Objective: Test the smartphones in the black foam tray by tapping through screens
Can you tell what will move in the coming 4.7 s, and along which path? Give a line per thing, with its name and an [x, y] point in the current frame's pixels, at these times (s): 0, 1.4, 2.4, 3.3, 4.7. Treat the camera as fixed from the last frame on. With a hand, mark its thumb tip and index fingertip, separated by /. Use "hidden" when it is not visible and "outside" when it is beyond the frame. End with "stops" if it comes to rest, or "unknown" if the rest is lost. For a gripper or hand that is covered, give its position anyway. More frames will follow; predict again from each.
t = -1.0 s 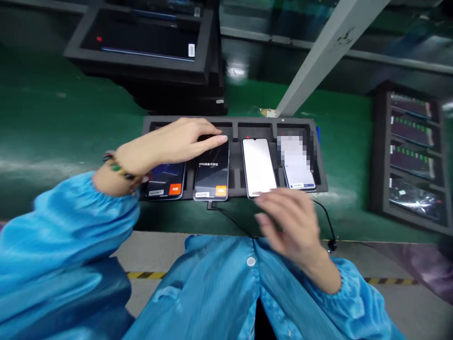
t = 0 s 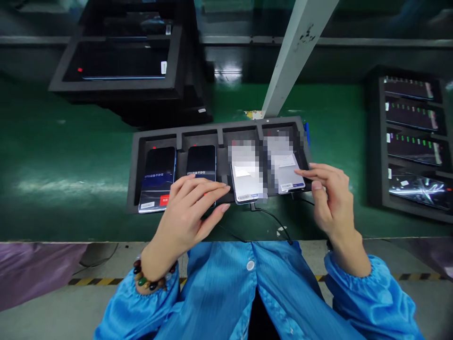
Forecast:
black USB adapter cable: [306, 201] [298, 200] [316, 201] [314, 199] [175, 217]
right hand: [313, 185]/[300, 176] [289, 204]/[296, 199] [296, 198]/[305, 193] [294, 197]/[302, 194] [173, 225]/[187, 227]

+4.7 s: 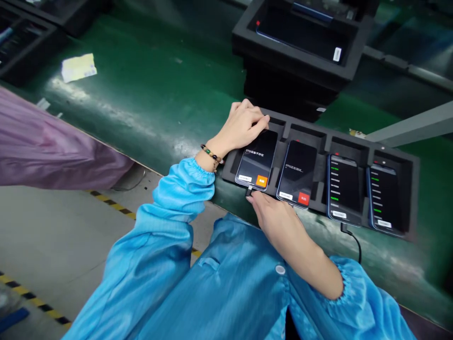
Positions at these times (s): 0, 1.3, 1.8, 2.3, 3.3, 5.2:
black USB adapter cable: [357, 244] [357, 244] [357, 244] [357, 244] outside [435, 188]
black USB adapter cable: [251, 194] [270, 206] stops
left hand: [277, 118]/[266, 132] [264, 106]/[271, 116] unknown
right hand: [249, 201]/[254, 207] [269, 215]/[274, 213] outside/[444, 221] [395, 246]/[397, 247] outside/[445, 264] unknown

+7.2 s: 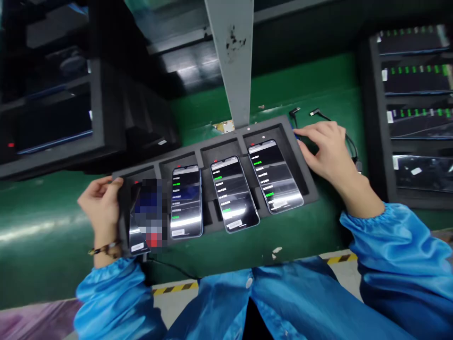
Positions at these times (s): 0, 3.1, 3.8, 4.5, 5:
black USB adapter cable: [172, 266] [206, 294] [315, 214] [301, 211] [327, 226]
left hand: [124, 181]/[117, 181] [155, 267]/[169, 274] [290, 218]/[302, 211] [155, 251]/[170, 239] [66, 237]/[66, 228]
right hand: [298, 141]/[294, 132] [318, 175]/[312, 169] [287, 274]/[277, 250] [309, 205]/[317, 208] [328, 212]/[339, 213]

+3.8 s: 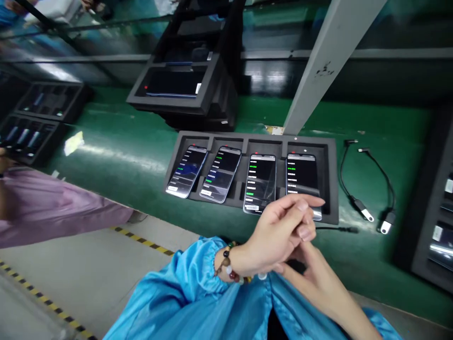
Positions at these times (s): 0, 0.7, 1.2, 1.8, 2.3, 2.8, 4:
black USB adapter cable: [327, 228] [312, 227] [331, 253] [366, 183] stops
left hand: [311, 203]/[321, 206] [206, 181]/[214, 181] [150, 153]/[151, 148] [173, 184]/[181, 175] [191, 186]/[199, 170] [171, 173]/[183, 168] [161, 169]/[171, 164]
right hand: [279, 263]/[277, 243] [322, 227]/[327, 235] [337, 244]/[349, 250] [309, 182]/[307, 167] [281, 207]/[270, 194] [317, 204]/[301, 199] [231, 195]/[225, 181]

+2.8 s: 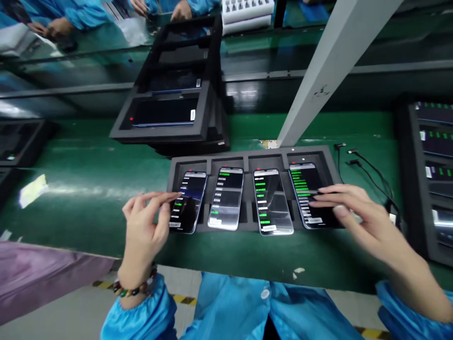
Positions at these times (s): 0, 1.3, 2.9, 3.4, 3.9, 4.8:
left hand: [173, 209]/[185, 200] [158, 206]/[169, 197] [159, 202]/[180, 204] [163, 201]/[180, 195] [165, 209]/[179, 205] [217, 225]/[224, 209]
right hand: [336, 214]/[318, 211] [250, 222]/[237, 207] unknown

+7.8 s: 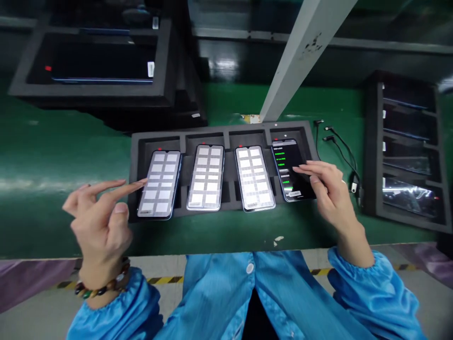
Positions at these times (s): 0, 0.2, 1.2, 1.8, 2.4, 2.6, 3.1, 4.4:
left hand: [124, 204]/[140, 183] [114, 205]/[131, 183] [214, 179]/[226, 160] [232, 168]/[242, 153] [233, 201]/[250, 185] [235, 215]/[253, 199] [238, 229]/[262, 216] [255, 199]/[275, 183]
right hand: [312, 177]/[299, 167] [309, 172]/[298, 159] [299, 151]/[285, 144] [290, 151]/[276, 145] [301, 183]/[284, 172] [307, 197]/[290, 187] [315, 209]/[300, 200] [327, 183]/[313, 168]

